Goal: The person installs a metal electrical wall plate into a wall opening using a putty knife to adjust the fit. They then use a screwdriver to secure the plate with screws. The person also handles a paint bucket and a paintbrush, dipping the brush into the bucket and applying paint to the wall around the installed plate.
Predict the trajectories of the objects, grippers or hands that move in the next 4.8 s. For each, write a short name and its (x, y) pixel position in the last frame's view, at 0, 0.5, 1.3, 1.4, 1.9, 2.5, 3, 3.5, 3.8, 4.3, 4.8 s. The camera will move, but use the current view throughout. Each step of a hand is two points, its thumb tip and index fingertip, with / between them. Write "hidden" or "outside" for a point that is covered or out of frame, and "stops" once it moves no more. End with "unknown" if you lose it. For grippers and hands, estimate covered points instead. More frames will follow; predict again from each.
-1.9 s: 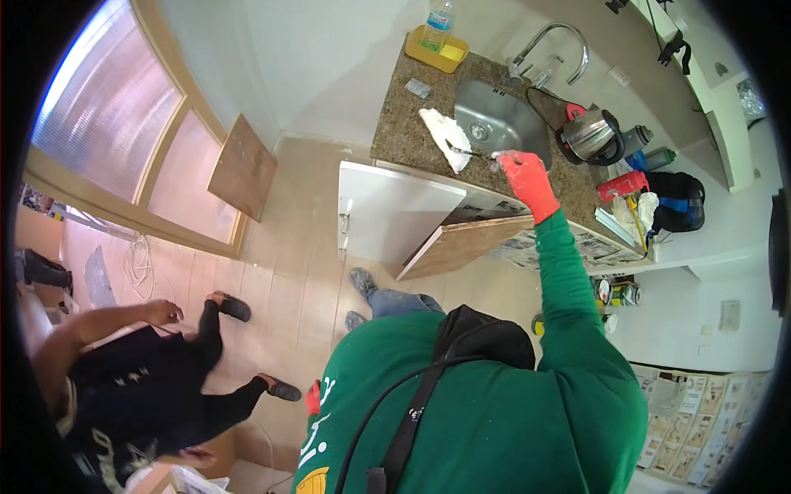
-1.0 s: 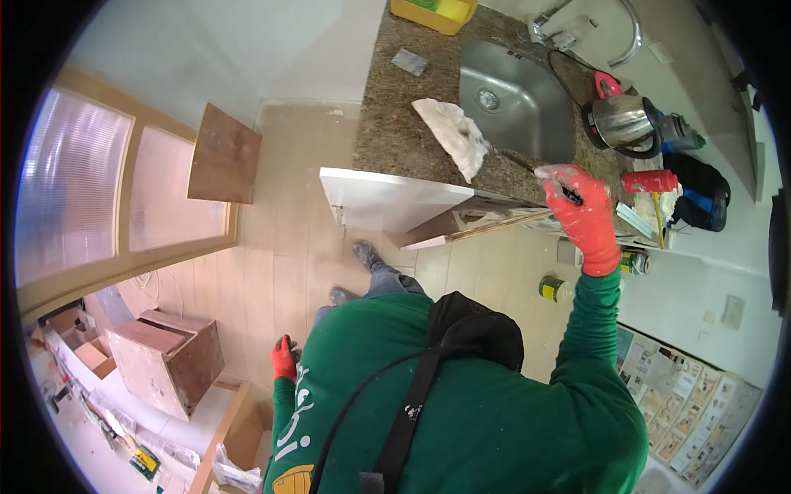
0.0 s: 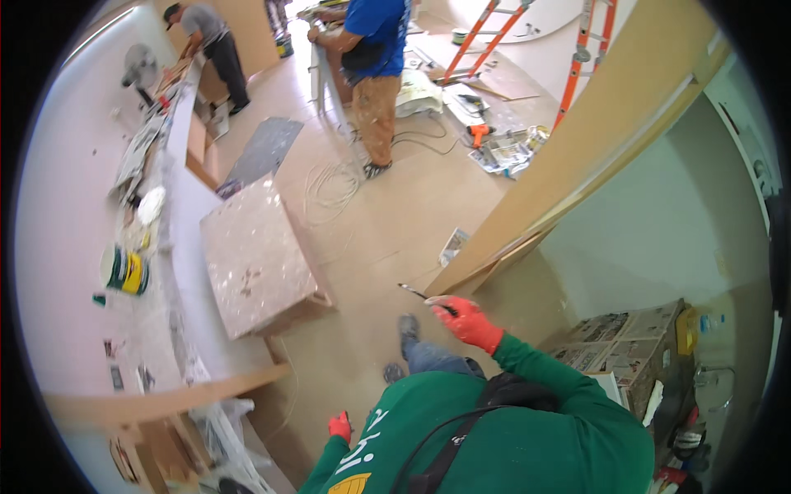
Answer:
thin paintbrush: (424, 298) (405, 223) (378, 209) (356, 224) (312, 335) hidden hidden hidden hidden hidden hidden
clear plastic bag: (229, 426) (229, 426) (229, 426) (229, 426) (229, 426) (229, 426) (240, 447) (234, 449) stops
left hand: (347, 410)/(344, 412) (295, 287)/(294, 296) (303, 359)/(309, 361) (331, 415)/(334, 415) outside (216, 464)/(212, 471) (217, 464)/(222, 467) stops
right hand: (439, 311)/(434, 302) (411, 230)/(411, 227) (369, 202)/(375, 203) (347, 218)/(352, 217) (314, 338)/(311, 338) (206, 430)/(199, 418) (209, 421)/(204, 408) (197, 423)/(193, 413) (196, 419)/(196, 412) (198, 421)/(198, 414) (209, 429)/(210, 420)

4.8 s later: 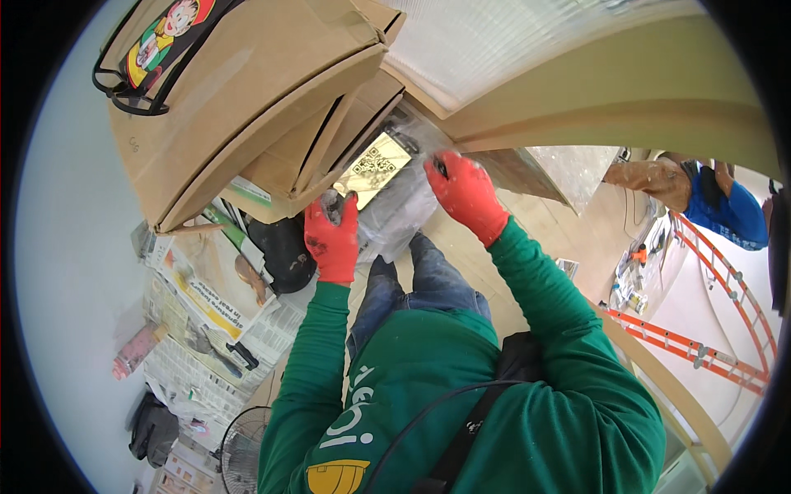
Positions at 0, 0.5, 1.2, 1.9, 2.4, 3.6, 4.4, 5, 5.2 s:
thin paintbrush: hidden (474, 231) (487, 238) (474, 251) hidden hidden hidden hidden (554, 277)
clear plastic bag: (398, 204) (419, 183) (423, 173) (414, 171) (400, 130) (391, 111) (389, 110) (390, 159) (391, 175)
left hand: (352, 202)/(333, 192) (422, 196)/(403, 182) (413, 195)/(402, 185) (388, 165)/(396, 173) (375, 136)/(357, 126) (374, 122)/(348, 88) (360, 120)/(349, 114) (428, 238)/(424, 208) (446, 248)/(438, 222)
right hand: (431, 171)/(439, 162) (451, 170)/(446, 175) (461, 198)/(459, 186) (447, 179)/(445, 164) (413, 166)/(422, 143) (423, 127)/(432, 126) (427, 133)/(436, 132) (520, 266)/(525, 265) (553, 278)/(553, 278)

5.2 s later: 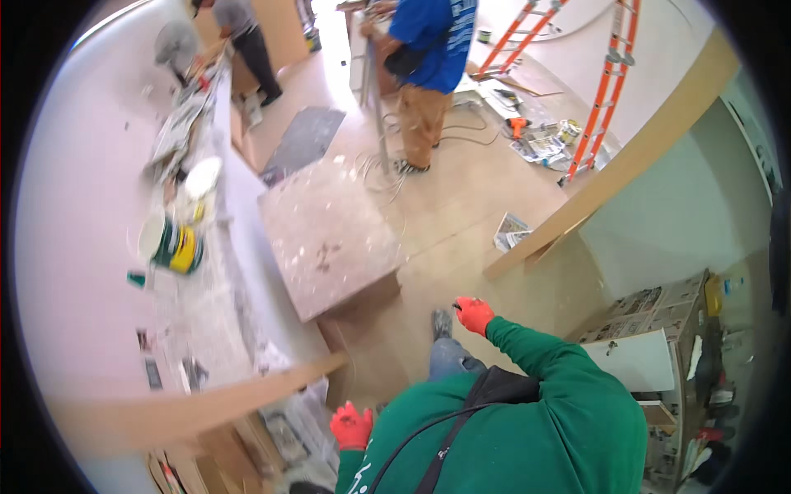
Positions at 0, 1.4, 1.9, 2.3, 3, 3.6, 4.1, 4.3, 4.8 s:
thin paintbrush: (456, 306) hidden (564, 114) (565, 109) hidden hidden hidden (577, 37) outside
left hand: (369, 412)/(350, 408) (494, 94)/(487, 96) (506, 65)/(500, 65) (495, 64)/(490, 68) (553, 61)/(547, 63) (546, 56)/(538, 56) (572, 43)/(568, 47) (557, 45)/(553, 47) (543, 39)/(539, 43)
right hand: (455, 309)/(457, 306) (552, 173)/(554, 182) (562, 111)/(562, 115) (563, 104)/(564, 112) (584, 96)/(581, 100) (592, 101)/(590, 106) (596, 77)/(597, 79) (577, 36)/(577, 39) outside

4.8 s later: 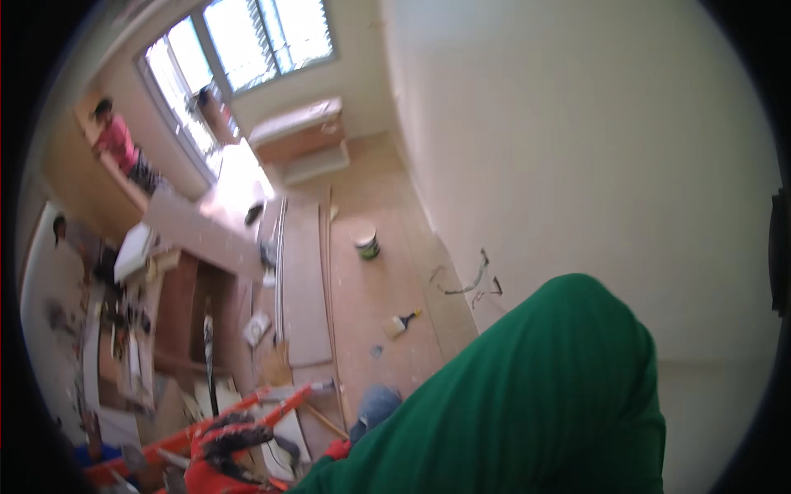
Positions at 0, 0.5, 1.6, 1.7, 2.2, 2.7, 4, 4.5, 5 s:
thin paintbrush: (211, 370) (247, 231) (399, 265) (395, 279) (388, 285) hidden hidden (375, 118) (375, 116)
green paint bucket with pale paint: (366, 243) (366, 243) (366, 243) (366, 243) (360, 245) (321, 182) (314, 71) (319, 81) (319, 84)
left hand: (351, 399)/(346, 399) (313, 380)/(311, 383) (331, 250)/(336, 259) (337, 250)/(341, 259) (356, 233)/(357, 242) (317, 169)/(321, 173) (305, 63)/(310, 67) (308, 73)/(313, 77) (308, 79)/(311, 80)
right hand: (232, 459)/(222, 443) (246, 280)/(245, 266) (391, 267)/(400, 269) (387, 279)/(396, 283) (380, 285)/(387, 289) (377, 222)/(383, 232) (377, 132)/(381, 138) (375, 113)/(378, 119) (375, 115)/(378, 120)

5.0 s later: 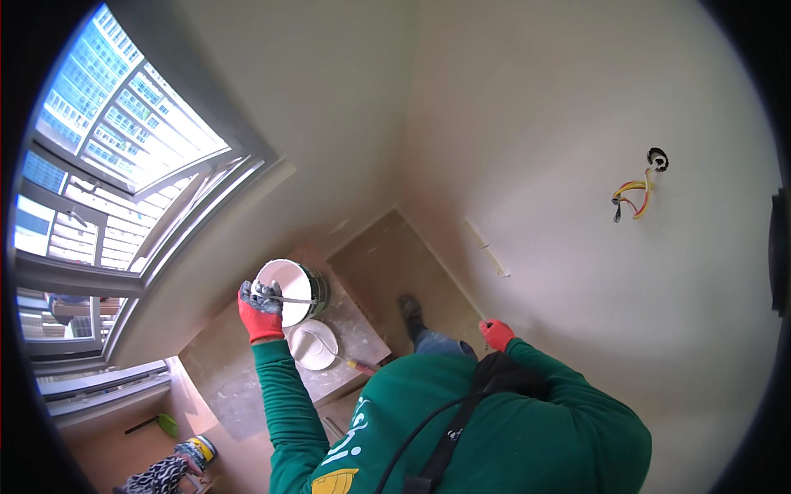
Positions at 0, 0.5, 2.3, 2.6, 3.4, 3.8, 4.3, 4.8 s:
thin paintbrush: (494, 343) (496, 344) (502, 367) (502, 366) (495, 345) (485, 337) (408, 344) (288, 361)
round white bucket lid: (313, 345) (313, 345) (301, 345) (271, 358) stops
small paint roller with red handle: (336, 354) (336, 354) (320, 357) (290, 374) stops
left hand: (244, 283)/(254, 285) (286, 345)/(287, 353) (312, 359)/(320, 361) (273, 379)/(287, 378) (334, 403)/(346, 408) (332, 398)/(344, 403) (338, 404)/(350, 409) (341, 438)/(352, 437)
right hand: (481, 323)/(486, 328) (493, 325)/(499, 332) (501, 352)/(507, 358) (505, 352)/(512, 360) (500, 334)/(505, 344) (489, 331)/(492, 336) (433, 336)/(428, 335) (323, 371)/(309, 368)

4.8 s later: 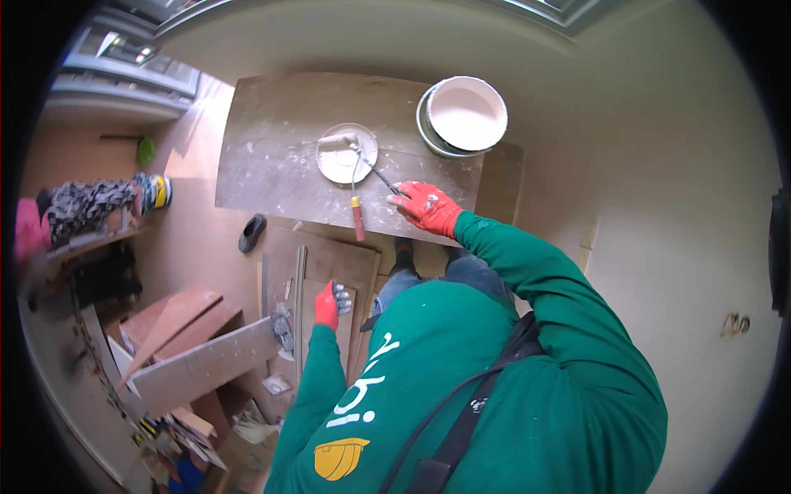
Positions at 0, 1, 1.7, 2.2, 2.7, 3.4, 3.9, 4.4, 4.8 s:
thin paintbrush: (377, 173) (396, 188) stops
metal try square: hidden hidden hidden hidden (188, 463) (188, 451) (220, 472) outside outside
left hand: (331, 284)/(339, 291) (429, 381)/(437, 377) (405, 438)/(408, 430) (372, 444)/(371, 442) (245, 470)/(248, 470) (202, 453)/(205, 456) (181, 463)/(179, 459) (281, 477)/(282, 482) (383, 473)/(383, 467)
right hand: (405, 212)/(395, 197) (434, 239)/(410, 223) (347, 358)/(344, 343) (259, 401)/(265, 395) (296, 383)/(294, 379) (319, 471)/(326, 469) (313, 462)/(321, 458) outside outside

